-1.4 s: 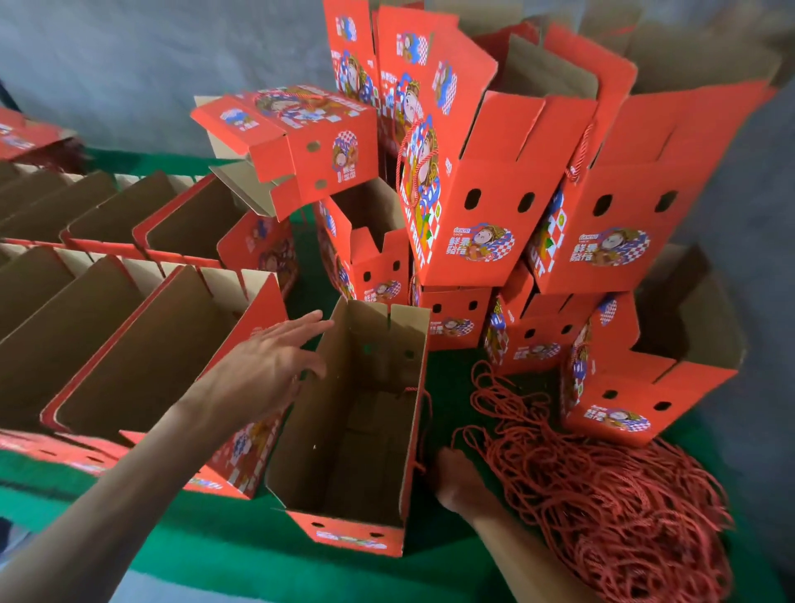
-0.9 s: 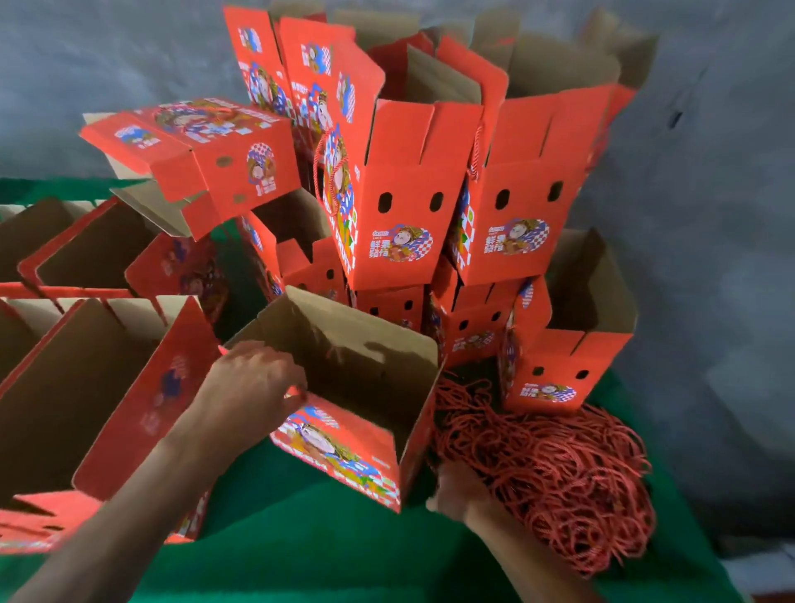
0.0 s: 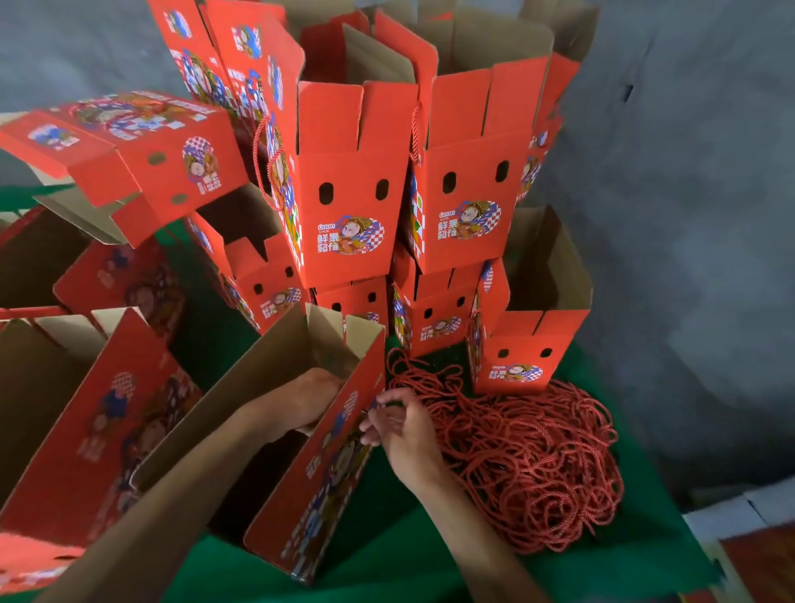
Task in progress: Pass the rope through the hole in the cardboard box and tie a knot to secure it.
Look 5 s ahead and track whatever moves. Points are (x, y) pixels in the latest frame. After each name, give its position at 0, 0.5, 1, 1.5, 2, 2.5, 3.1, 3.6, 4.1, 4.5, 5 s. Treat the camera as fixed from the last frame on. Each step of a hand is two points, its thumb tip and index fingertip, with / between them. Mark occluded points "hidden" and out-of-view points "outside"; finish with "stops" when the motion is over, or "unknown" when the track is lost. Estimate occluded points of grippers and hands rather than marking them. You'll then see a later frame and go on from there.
red printed cardboard box: (286, 441) (282, 442) (282, 440) (287, 442) (285, 429) (282, 427) (290, 421) (293, 418) (298, 414) (299, 416) (305, 416)
red handle rope: (379, 405) (375, 405) (371, 408) (392, 449) (393, 450) (373, 442) (364, 432) (375, 419) (369, 416) (369, 402) (369, 404)
left hand: (347, 391)/(353, 412) (333, 398)/(338, 408) (332, 397)/(335, 411) (337, 401)/(350, 414) (327, 444)/(326, 447) (320, 395)/(331, 437) (335, 389)/(346, 428) (342, 379)/(353, 416) (347, 369)/(358, 402) (359, 434)/(354, 441) (360, 432)/(353, 430)
right hand: (372, 413)/(377, 406) (372, 420)/(374, 402) (360, 426)/(367, 412) (405, 414)/(399, 426) (372, 512)/(377, 494) (343, 490)/(342, 482) (350, 468)/(346, 458) (361, 454)/(354, 459) (363, 436)/(355, 450) (361, 443)/(352, 426) (341, 516)/(355, 428)

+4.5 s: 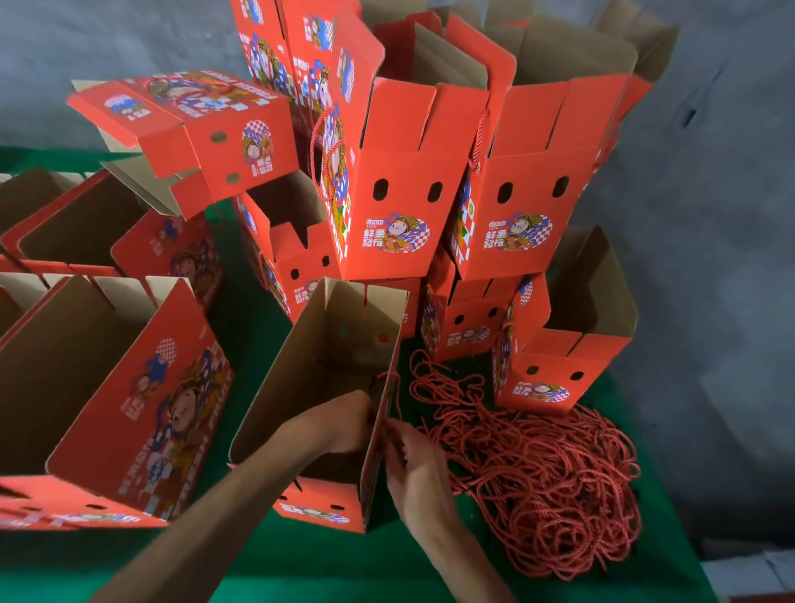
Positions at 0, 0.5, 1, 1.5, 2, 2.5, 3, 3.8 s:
red printed cardboard box: (325, 404) (332, 405) (389, 385) (391, 383) (399, 414) (425, 375) hidden outside
left hand: (382, 430)/(376, 437) (383, 429)/(375, 425) (435, 404)/(415, 425) (303, 369)/(319, 348) (335, 383)/(346, 351) (370, 256)/(374, 193) unknown
right hand: (382, 440)/(375, 422) (358, 509)/(379, 424) (429, 453)/(446, 446) (361, 550)/(366, 479) (350, 503)/(367, 460) (423, 415)/(433, 344) unknown

